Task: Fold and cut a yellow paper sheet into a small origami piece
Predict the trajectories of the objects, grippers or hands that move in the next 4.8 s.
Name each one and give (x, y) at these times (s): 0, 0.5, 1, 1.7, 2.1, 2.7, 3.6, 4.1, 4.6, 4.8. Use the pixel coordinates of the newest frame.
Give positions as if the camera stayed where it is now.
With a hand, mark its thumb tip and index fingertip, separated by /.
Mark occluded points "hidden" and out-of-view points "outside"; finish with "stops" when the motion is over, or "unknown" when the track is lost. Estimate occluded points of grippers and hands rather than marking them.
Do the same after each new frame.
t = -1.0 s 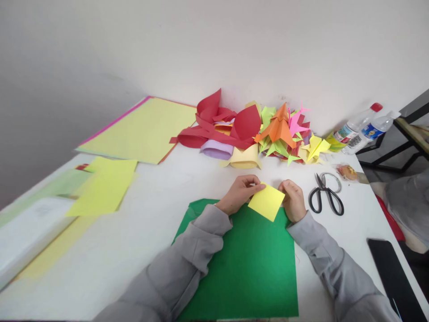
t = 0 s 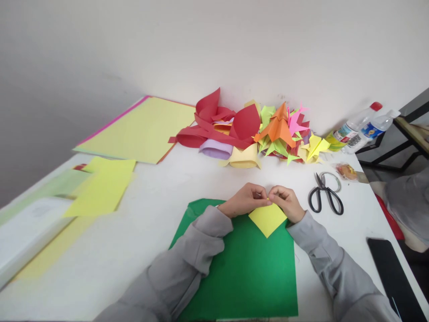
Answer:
small folded yellow paper square: (267, 217) (271, 207) (272, 203) (268, 182) (269, 179) (264, 181) (264, 189) (264, 189) (262, 191) (262, 192)
left hand: (275, 203)/(265, 205) (273, 194)/(257, 199) (270, 187)/(253, 195) (269, 186)/(266, 188) (269, 188)/(262, 198) (258, 174)/(249, 189) (259, 178)/(257, 173) (261, 198)/(259, 200) (254, 206)/(258, 206) (251, 207)/(255, 207)
right hand: (268, 196)/(270, 200) (277, 186)/(279, 191) (279, 182)/(281, 188) (276, 184)/(276, 190) (277, 184)/(275, 194) (278, 191)/(279, 173) (276, 193)/(267, 190) (269, 199)/(266, 196) (268, 195)/(269, 196) (268, 192)/(270, 195)

